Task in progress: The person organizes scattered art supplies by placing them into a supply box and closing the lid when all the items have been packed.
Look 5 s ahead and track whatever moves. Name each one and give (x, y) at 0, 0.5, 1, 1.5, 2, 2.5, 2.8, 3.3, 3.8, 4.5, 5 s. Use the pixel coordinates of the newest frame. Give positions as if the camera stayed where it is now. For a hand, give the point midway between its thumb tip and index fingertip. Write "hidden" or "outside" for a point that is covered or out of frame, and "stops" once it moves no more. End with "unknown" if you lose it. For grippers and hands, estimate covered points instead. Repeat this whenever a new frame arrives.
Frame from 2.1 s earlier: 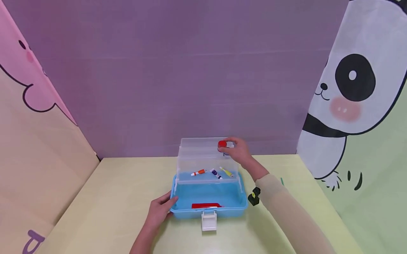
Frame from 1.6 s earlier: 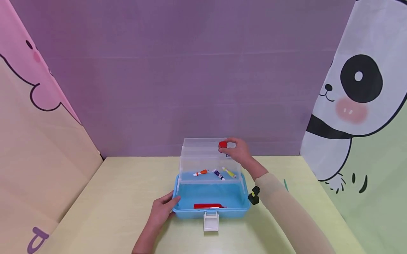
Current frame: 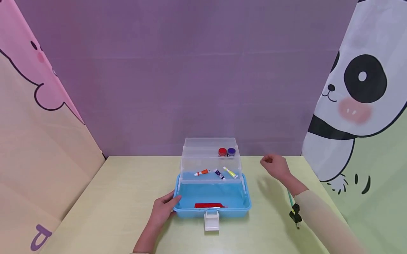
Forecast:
teal paintbrush: (293, 203) (293, 203) (293, 203) (293, 203) (286, 198) (285, 185) (284, 173) (264, 155) (249, 145) (230, 137) (221, 138)
right hand: (254, 161) (270, 182) (281, 200) (289, 215) (292, 212) (292, 197) (291, 184) (275, 162) (262, 149) (241, 140) (231, 140)

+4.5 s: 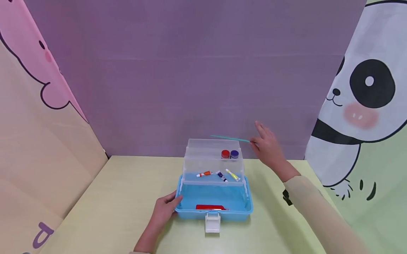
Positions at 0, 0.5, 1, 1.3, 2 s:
teal paintbrush: (233, 139) (224, 139) (216, 140) (213, 138) (216, 147)
right hand: (244, 142) (234, 142) (224, 141) (220, 140) unknown

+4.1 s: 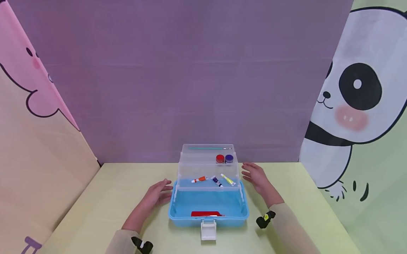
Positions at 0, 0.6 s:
left hand: (166, 179) (171, 162)

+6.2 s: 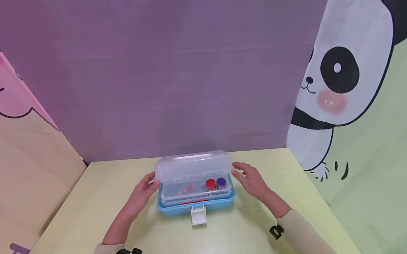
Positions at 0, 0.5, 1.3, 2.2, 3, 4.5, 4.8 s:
left hand: (154, 175) (155, 183) (158, 191) (158, 192) (159, 191) (162, 191) (163, 192)
right hand: (225, 167) (226, 176) (226, 187) (224, 189) (223, 188) (220, 191) (218, 194)

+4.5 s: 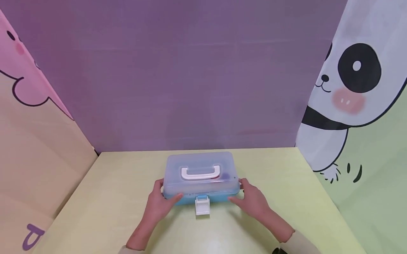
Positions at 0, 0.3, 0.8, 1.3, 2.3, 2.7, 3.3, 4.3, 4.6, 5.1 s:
right hand: (227, 187) (225, 190) (202, 207) (201, 203) (198, 192) (199, 194) (200, 196) (203, 196) stops

